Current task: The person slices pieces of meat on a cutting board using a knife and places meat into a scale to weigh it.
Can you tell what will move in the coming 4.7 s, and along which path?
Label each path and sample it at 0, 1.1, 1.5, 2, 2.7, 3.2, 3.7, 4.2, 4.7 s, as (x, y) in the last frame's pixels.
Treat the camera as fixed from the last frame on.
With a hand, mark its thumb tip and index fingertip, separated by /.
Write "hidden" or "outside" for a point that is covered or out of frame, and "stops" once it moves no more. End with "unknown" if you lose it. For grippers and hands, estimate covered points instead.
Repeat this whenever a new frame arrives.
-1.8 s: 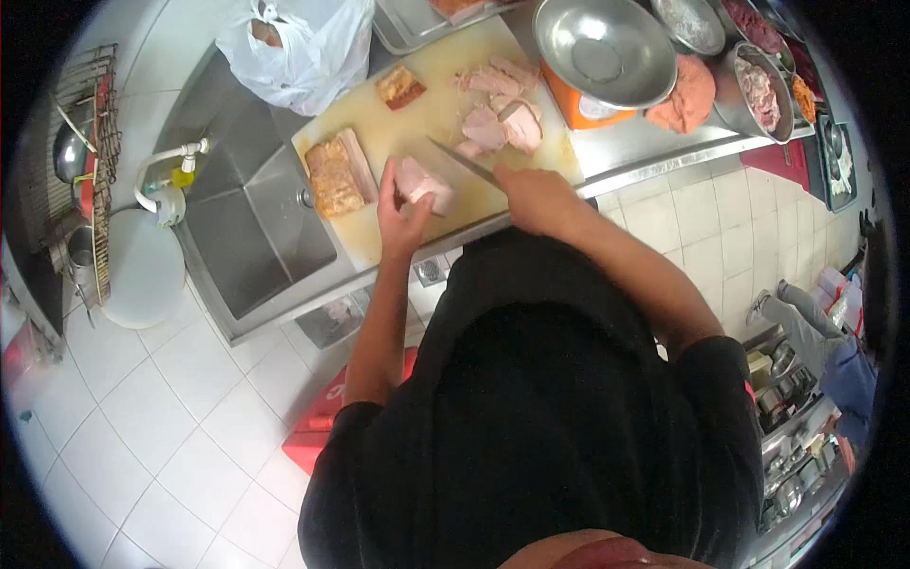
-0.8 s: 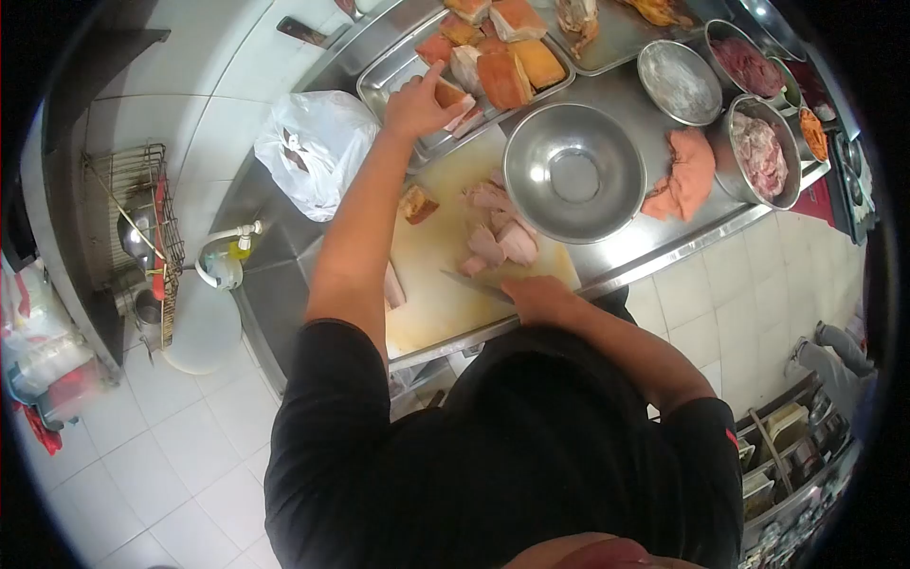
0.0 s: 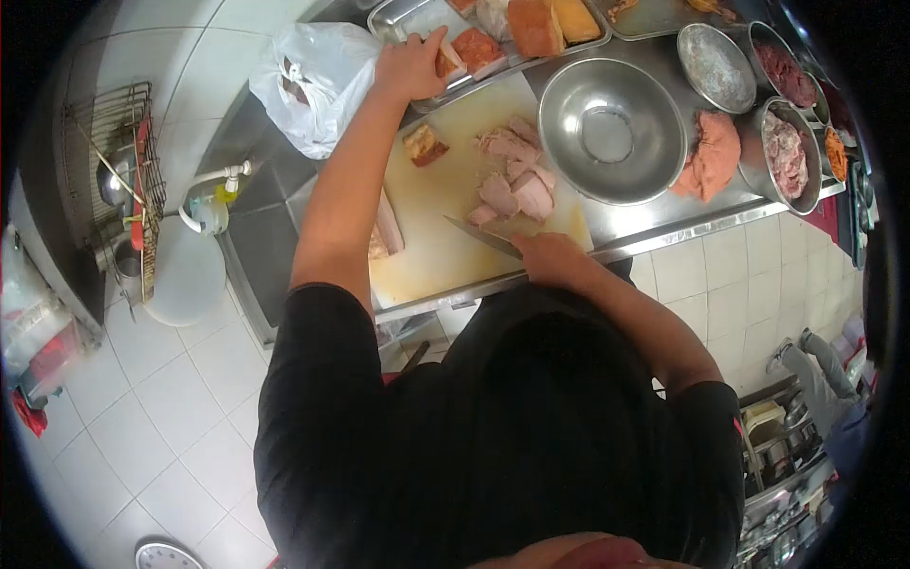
kitchen knife: (493, 240) (561, 247) (578, 267) (584, 231) (503, 261) (501, 199) (496, 228) (472, 226) (401, 247)
browned pork belly slab: (384, 228) (384, 228) (384, 228) (384, 228) (384, 228) (384, 228) (369, 223) (414, 228) (413, 230)
pile of pale meat slices: (515, 182) (511, 186) (533, 176) (527, 185) (504, 187) (521, 162) (519, 152) stops
small pale meat strip: hidden hidden hidden (530, 221) (391, 165) hidden hidden hidden hidden
left hand: (438, 78)/(442, 31) (482, 206)/(476, 175) (522, 205)/(542, 180) (522, 216)/(524, 196) (388, 173)/(372, 160) (420, 164)/(407, 154) (352, 211)/(336, 206) (396, 220)/(384, 200) (389, 240)/(382, 230)
right hand: (529, 263)/(521, 246) (570, 278)/(579, 268) (583, 301)/(591, 291) (592, 265)/(601, 255) (539, 280)/(537, 267) (531, 235)/(527, 213) (519, 250)/(524, 237) (500, 247)/(502, 234) (440, 268)/(436, 254)

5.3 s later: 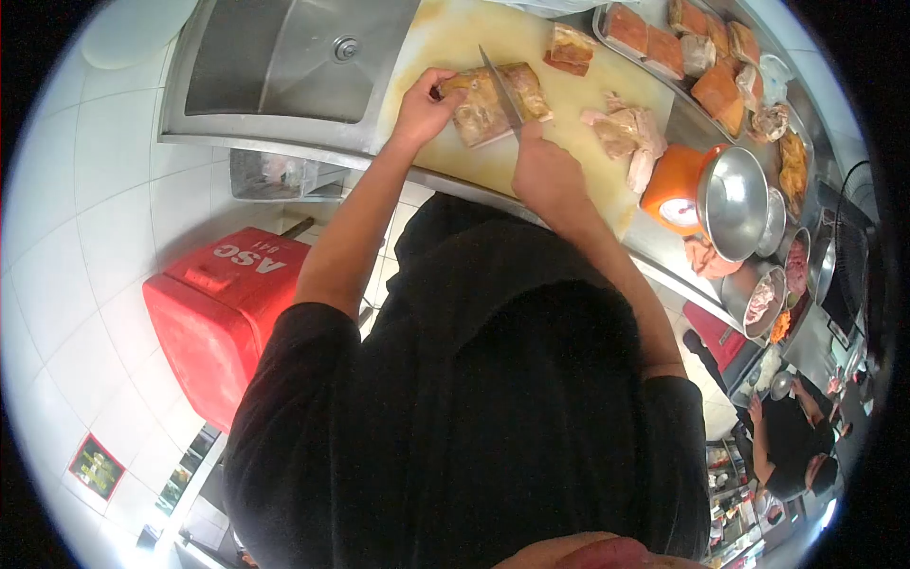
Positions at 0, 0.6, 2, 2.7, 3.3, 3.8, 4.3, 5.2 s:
kitchen knife: (508, 104) (493, 90) (518, 121) (515, 113) (513, 106) (507, 100) (519, 137) (560, 189)
browned pork belly slab: (491, 105) (487, 102) (488, 117) (488, 117) (488, 117) (489, 105) (477, 99) (437, 61)
pork belly chunk with orange skin: hidden hidden hidden hidden hidden (529, 90) (529, 90) (514, 102)
left hand: (466, 93)/(455, 79) (466, 90)/(454, 77) (552, 74)/(553, 53) (549, 73)/(558, 57) (550, 67)/(557, 45) (492, 120)/(477, 66) (482, 121)/(473, 64) (503, 110)/(489, 83)
right hand: (529, 162)/(532, 145) (516, 142)/(519, 119) (534, 155)/(538, 146) (530, 158)/(533, 151) (531, 144)/(535, 138) (534, 147)/(536, 135) (547, 191)/(550, 181) (573, 229)/(581, 226)

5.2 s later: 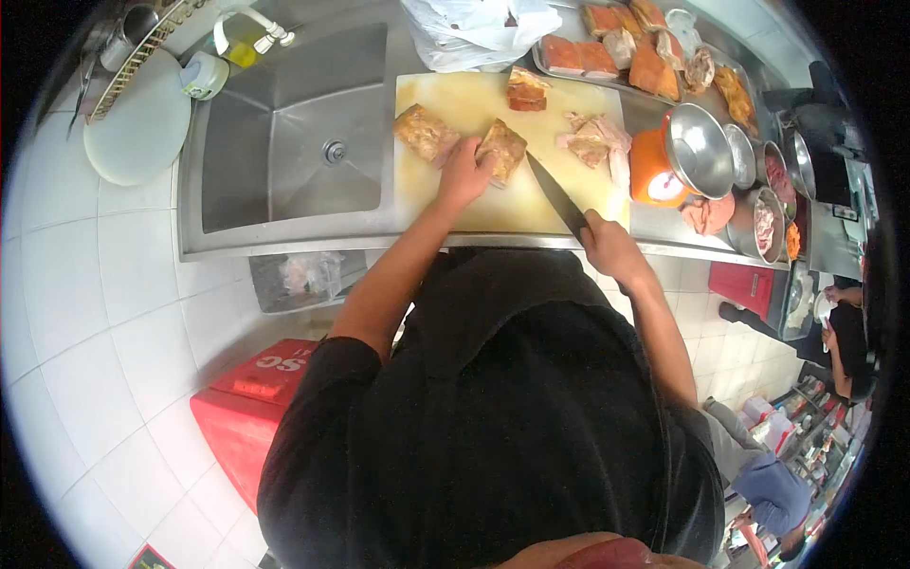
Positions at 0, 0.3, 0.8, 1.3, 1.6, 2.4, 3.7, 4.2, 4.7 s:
kitchen knife: (563, 205) (575, 208) (602, 208) (598, 201) (599, 201) (622, 194) (608, 200) (597, 198) (569, 166)
pork belly chunk with orange skin: (500, 149) (521, 150) (563, 198) (563, 184) (567, 176) (709, 161) (719, 153) (549, 167) (528, 174)
left hand: (495, 159)/(476, 141) (520, 161)/(507, 145) (551, 213)/(556, 177) (553, 205)/(556, 157) (564, 195)/(558, 148) (703, 171)/(721, 139) (716, 169)/(730, 122) (551, 185)/(543, 143) (492, 162)/(479, 139)
right hand: (586, 232)/(591, 228) (593, 230)/(596, 227) (615, 237)/(619, 228) (612, 230)/(614, 222) (616, 232)/(616, 222) (618, 232)/(614, 217) (618, 229)/(614, 212) (607, 223)/(610, 215) (581, 199)/(588, 194)

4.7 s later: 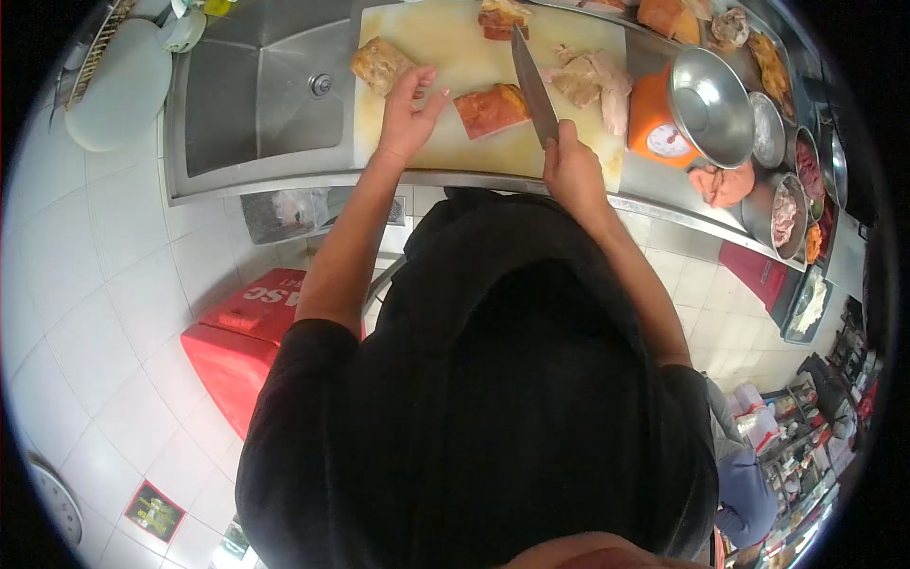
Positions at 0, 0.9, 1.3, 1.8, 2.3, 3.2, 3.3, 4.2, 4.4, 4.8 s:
kitchen knife: (539, 102) (524, 102) (521, 101) (517, 99) (501, 82) (504, 87) (505, 88) (498, 85) (501, 87) (493, 81)
left hand: (449, 95)/(434, 71) (504, 126)/(496, 93) (507, 126)/(497, 93) (503, 122)/(492, 91) (504, 124)/(493, 94) (503, 121)/(491, 90) stops
right hand: (551, 142)/(561, 137) (539, 150)/(546, 142) (542, 141)/(550, 133) (545, 137)/(545, 119) (524, 116)/(534, 118) (534, 127)/(533, 115) (532, 128)/(532, 114) (523, 131)/(526, 113) (527, 130)/(527, 118) (523, 126)/(524, 111)

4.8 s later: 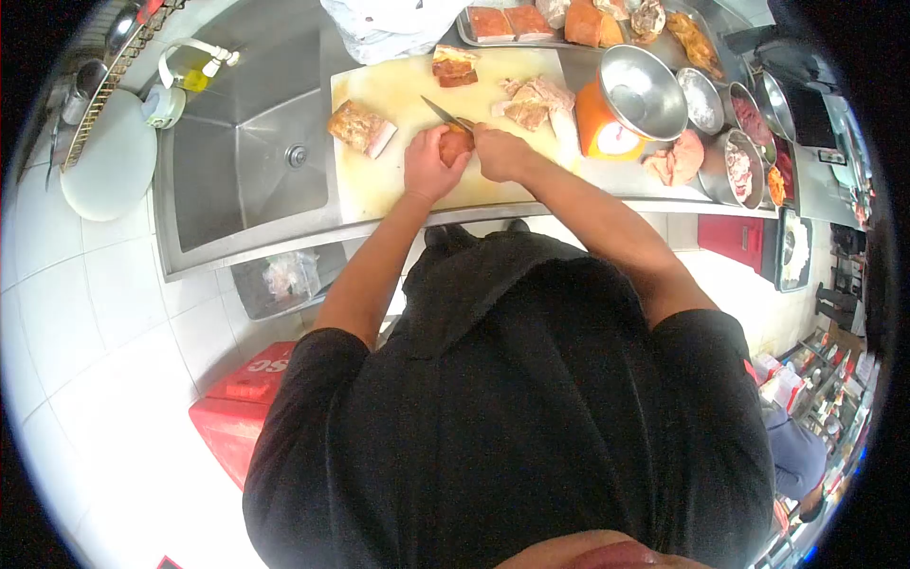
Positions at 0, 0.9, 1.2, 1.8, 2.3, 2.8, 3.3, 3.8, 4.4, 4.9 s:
kitchen knife: (455, 122) (449, 119) (454, 121) (451, 114) (463, 119) (464, 120) (465, 119) (459, 116) (473, 120) (498, 113)
right hand: (487, 156)/(486, 143) (492, 160)/(484, 143) (490, 153)/(480, 138) (486, 143)/(477, 127) (499, 163)/(496, 145) (496, 165)/(494, 148) (496, 149)/(490, 133) (493, 146)/(487, 133) (499, 144)/(497, 128) (518, 143)/(515, 128)

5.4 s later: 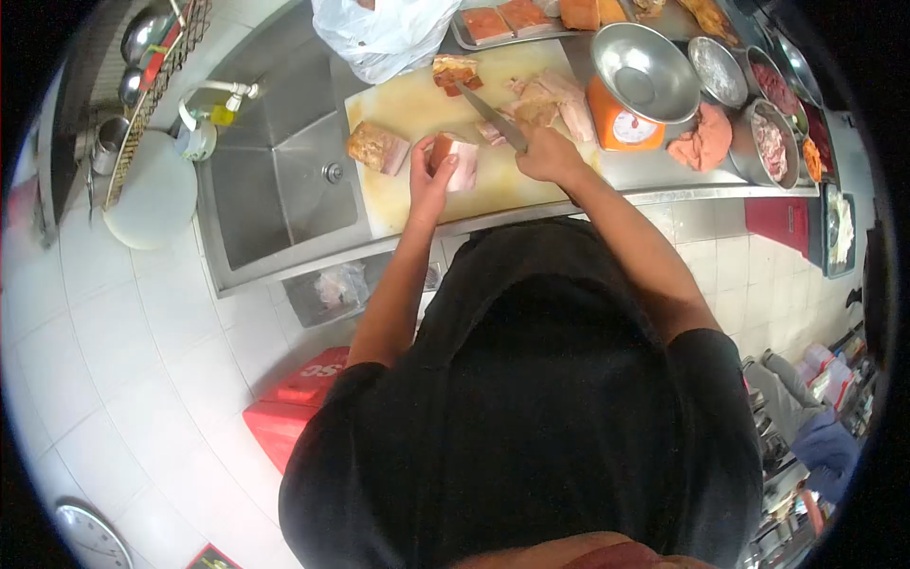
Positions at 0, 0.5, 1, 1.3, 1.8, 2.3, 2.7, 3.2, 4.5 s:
kitchen knife: (500, 124) (515, 136) (530, 137) (538, 132) (525, 131) (515, 125) (556, 127) (555, 138) (554, 138)
pork belly chunk with orange skin: (454, 161) (478, 97) (650, 62) (644, 78) (635, 75) (635, 75) (635, 75) (638, 74) (467, 31)
left hand: (453, 158)/(437, 138) (463, 78)/(476, 63) (669, 81)/(668, 34) (660, 98)/(666, 57) (542, 107)/(539, 86) (482, 151)/(485, 142) (466, 138)/(463, 121) (656, 89)/(672, 50) (478, 13)/(461, 8)
right hand: (526, 156)/(518, 129) (532, 168)/(522, 138) (550, 168)/(526, 143) (549, 160)/(530, 139) (522, 154)/(519, 148) (516, 157)/(509, 142) (567, 159)/(565, 145) (566, 172)/(562, 154) (569, 171)/(568, 158)

